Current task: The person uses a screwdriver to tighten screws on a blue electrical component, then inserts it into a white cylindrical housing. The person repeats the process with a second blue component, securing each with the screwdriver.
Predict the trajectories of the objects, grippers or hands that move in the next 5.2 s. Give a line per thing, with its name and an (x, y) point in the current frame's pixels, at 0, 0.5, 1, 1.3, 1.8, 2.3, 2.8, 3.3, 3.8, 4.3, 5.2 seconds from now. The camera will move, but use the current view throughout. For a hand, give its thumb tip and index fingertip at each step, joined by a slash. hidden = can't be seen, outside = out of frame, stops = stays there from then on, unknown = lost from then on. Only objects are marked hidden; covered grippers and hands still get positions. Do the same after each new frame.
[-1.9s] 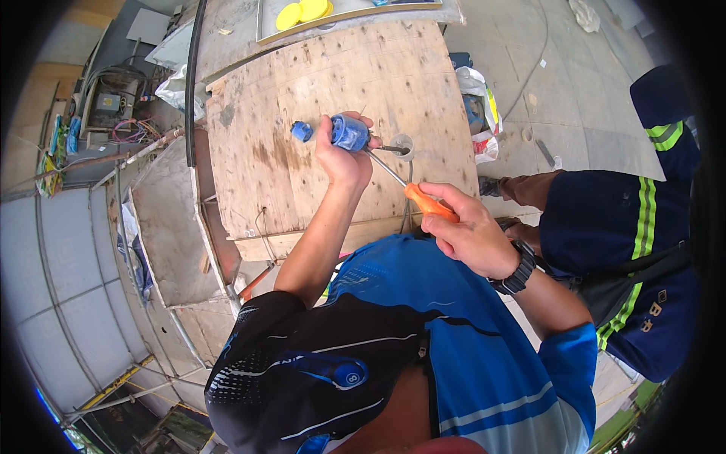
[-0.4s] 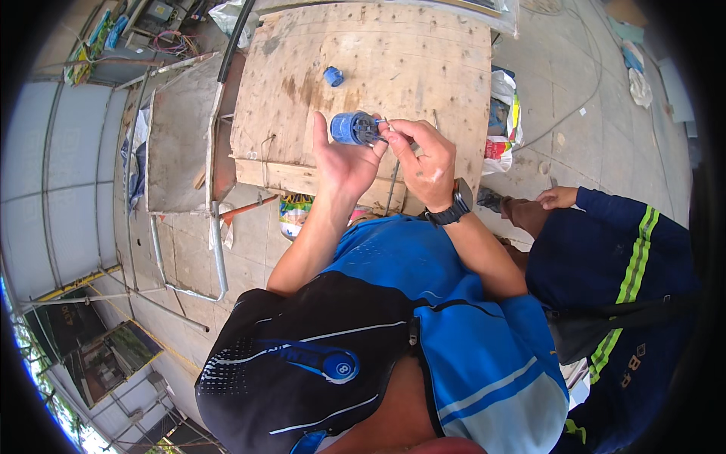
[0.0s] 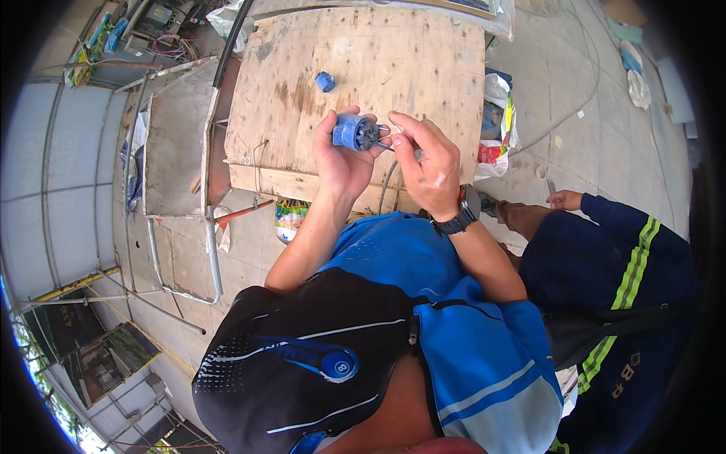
blue electrical socket connector: (355, 133) (354, 132) (352, 132) (346, 129) (353, 123) (367, 118) (376, 120) (382, 136) (380, 137) (383, 130) (395, 130)
gray electrical cable: (387, 179) (387, 180) (387, 182) (388, 180) (389, 174) (392, 172) (391, 175) (392, 186) (392, 194) (395, 193) (397, 191)
left hand: (325, 112)/(355, 108) (324, 113)/(358, 111) (325, 114)/(361, 110) (314, 110)/(350, 102) (318, 101)/(350, 90) (337, 94)/(365, 85) (346, 97)/(369, 84) (361, 114)/(372, 96) (385, 142)/(381, 100) (374, 134)/(380, 91) (409, 168)/(397, 108)
right hand: (400, 137)/(394, 116) (394, 145)/(380, 132) (389, 141)/(379, 129) (391, 140)/(385, 133) (391, 134)/(387, 125) (399, 133)/(400, 124) (408, 132)/(408, 124) (414, 153)/(409, 135) (423, 157)/(417, 145) (417, 149)/(428, 143) (407, 153)/(417, 148)

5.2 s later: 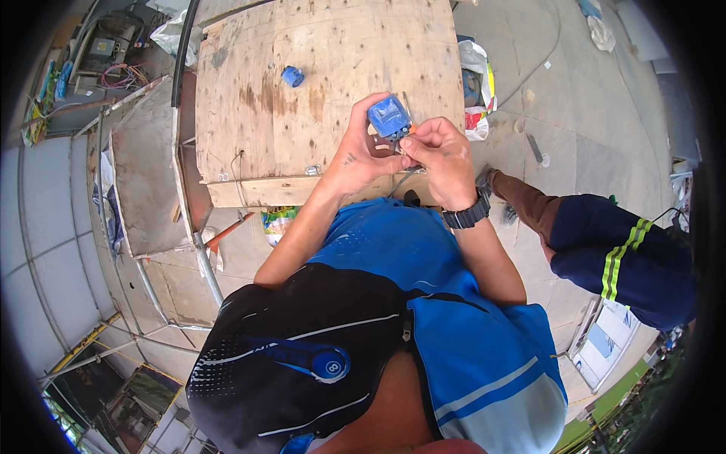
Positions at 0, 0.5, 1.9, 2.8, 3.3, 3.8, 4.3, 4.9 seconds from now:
blue electrical socket connector: (389, 119) (399, 117) (354, 110) (365, 108) (370, 107) (370, 108) (361, 105) (364, 101)
orange-handled screwdriver: (412, 127) hidden (479, 108) (449, 128) (440, 114) (436, 100) (432, 99) (418, 92)
gray electrical cable: (400, 182) (398, 178) (398, 160) (399, 160) (401, 159) (399, 158) stops
left hand: (413, 157)/(386, 95) (424, 149)/(395, 94) (384, 128)/(348, 88) (392, 128)/(357, 83) (390, 127)/(363, 84) (391, 129)/(366, 85) (382, 127)/(360, 83) (377, 123)/(356, 81)
right hand: (405, 141)/(414, 133) (417, 138)/(428, 129) (502, 129)/(505, 114) (521, 173)/(516, 146) (490, 165)/(515, 104) (494, 130)/(504, 71) (501, 134)/(495, 97) (469, 140)/(494, 71)

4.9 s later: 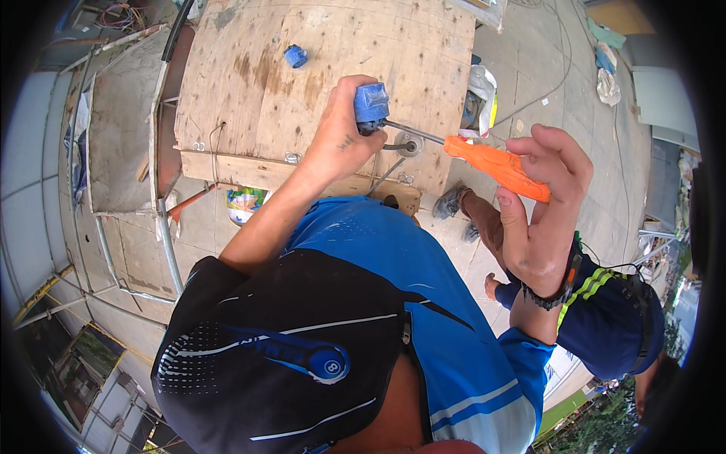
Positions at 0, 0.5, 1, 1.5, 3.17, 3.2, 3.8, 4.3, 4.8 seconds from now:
orange-handled screwdriver: (465, 150) (459, 145) (466, 145) (467, 143) (461, 133) (460, 136) (444, 161) (444, 170) (440, 161)
left hand: (378, 132)/(369, 84) (378, 132)/(368, 83) (379, 133)/(371, 85) (379, 132)/(372, 85) (378, 122)/(369, 77) (378, 121)/(368, 77) (371, 121)/(372, 82) (374, 122)/(382, 85) (378, 114)/(352, 57)
right hand: (482, 194)/(528, 137) (480, 189)/(504, 139) (489, 181)/(522, 134) (489, 182)/(522, 132) (500, 180)/(498, 138) (500, 187)/(494, 148) (465, 207)/(462, 165) (466, 187)/(463, 182) (465, 216)/(458, 172)

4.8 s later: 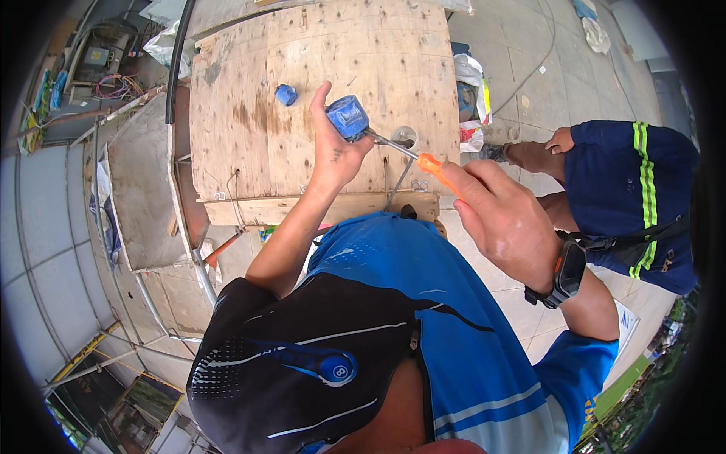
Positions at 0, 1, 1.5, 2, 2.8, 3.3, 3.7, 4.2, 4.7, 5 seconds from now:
blue electrical socket connector: (348, 119) (348, 110) (353, 109) (356, 114) (355, 146) (352, 144) (339, 144) (327, 131) (322, 124) (324, 123)
orange-handled screwdriver: (428, 163) (425, 149) (419, 142) (429, 150) (407, 184) (406, 186) (404, 180) (395, 169) (399, 166) (402, 159)
gray electrical cable: (403, 175) (403, 173) (402, 170) (407, 166) (413, 166) (407, 162) (399, 159) (387, 156) (376, 161) (378, 161)
left hand: (369, 132)/(329, 85) (367, 128)/(341, 92) (369, 127)/(346, 89) (365, 129)/(347, 94) (348, 128)/(361, 124) (343, 130)/(355, 124) (325, 131)/(335, 122) (313, 114)/(326, 106) (304, 111)/(317, 100) (307, 113)/(320, 101)
right hand: (467, 211)/(446, 170) (452, 168)/(450, 145) (451, 175)/(439, 145) (450, 159)/(446, 153) (427, 227)/(418, 194) (423, 227)/(412, 195) (418, 216)/(415, 186) (421, 209)/(399, 169) (417, 199)/(411, 155) (426, 178)/(420, 152)

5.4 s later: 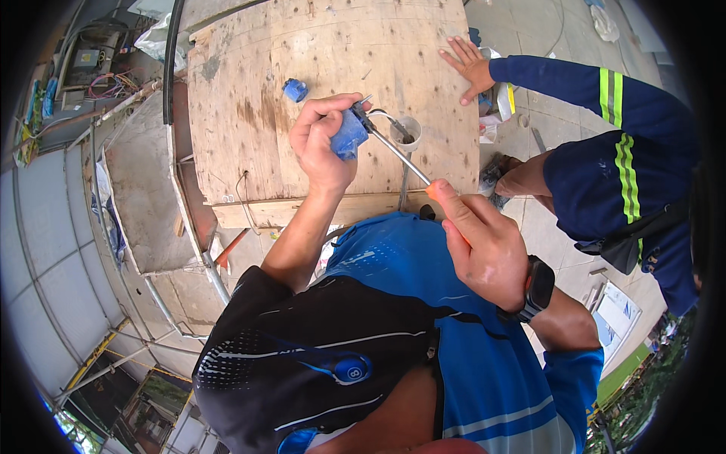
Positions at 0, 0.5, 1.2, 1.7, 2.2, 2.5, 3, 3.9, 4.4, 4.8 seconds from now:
blue electrical socket connector: (351, 132) (357, 133) (310, 152) (291, 174) (298, 223) (302, 235) (298, 221) (382, 130) (414, 134) (411, 139)
orange-handled screwdriver: (432, 188) (439, 185) (425, 122) stops
white cylindrical housing: (406, 133) (406, 133) (406, 133) (370, 180) (374, 210) (374, 220) (361, 227) (416, 182) (423, 189) (422, 194)
gray electrical cable: (405, 179) (407, 175) (407, 177) (363, 196) (366, 245) (366, 247) (364, 232) (419, 185) hidden hidden
left hand: (332, 117)/(347, 102) (337, 116)/(353, 104) (309, 156)/(304, 124) (270, 193)/(277, 112) (301, 284)/(276, 139) (352, 298)/(290, 165) (334, 292)/(277, 138) (402, 201)/(381, 67) (430, 223)/(421, 69) (424, 220)/(421, 75)
right hand: (452, 228)/(439, 180) (454, 220)/(441, 180) (415, 141)/(418, 112) (360, 204)/(363, 159) (351, 229)/(373, 176) (348, 236)/(368, 185) (335, 242)/(353, 183) (371, 213)/(394, 149) stops

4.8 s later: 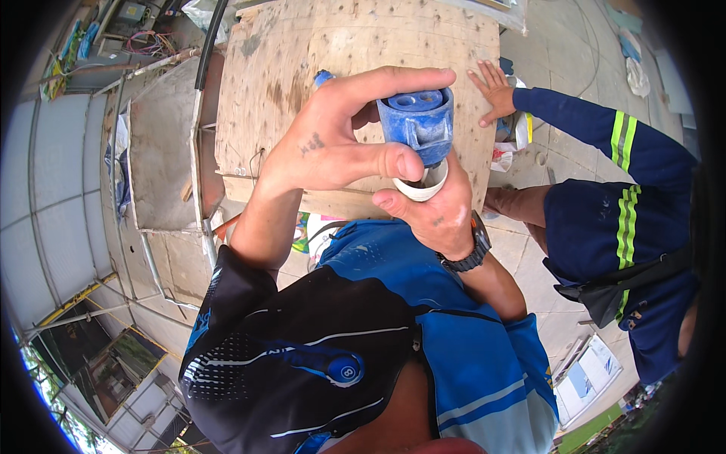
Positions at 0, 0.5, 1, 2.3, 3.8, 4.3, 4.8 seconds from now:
blue electrical socket connector: (416, 124) (416, 125) (407, 126) (398, 115) (381, 140) (383, 139) (375, 134)
white cylindrical housing: (421, 180) (426, 179) (421, 181) (407, 166) (409, 184) (417, 188) (423, 188)
left hand: (415, 192)/(436, 75) (413, 201)/(436, 74) (404, 180)/(430, 81) (384, 95)/(405, 98) (345, 155)/(386, 99) (358, 155)/(391, 100) (364, 182)/(379, 97)
right hand: (371, 199)/(408, 146) (370, 196)/(406, 139) (369, 203)/(403, 134) (419, 117)/(405, 137) (401, 203)/(404, 144) (411, 208)/(405, 150) (429, 193)/(408, 143)

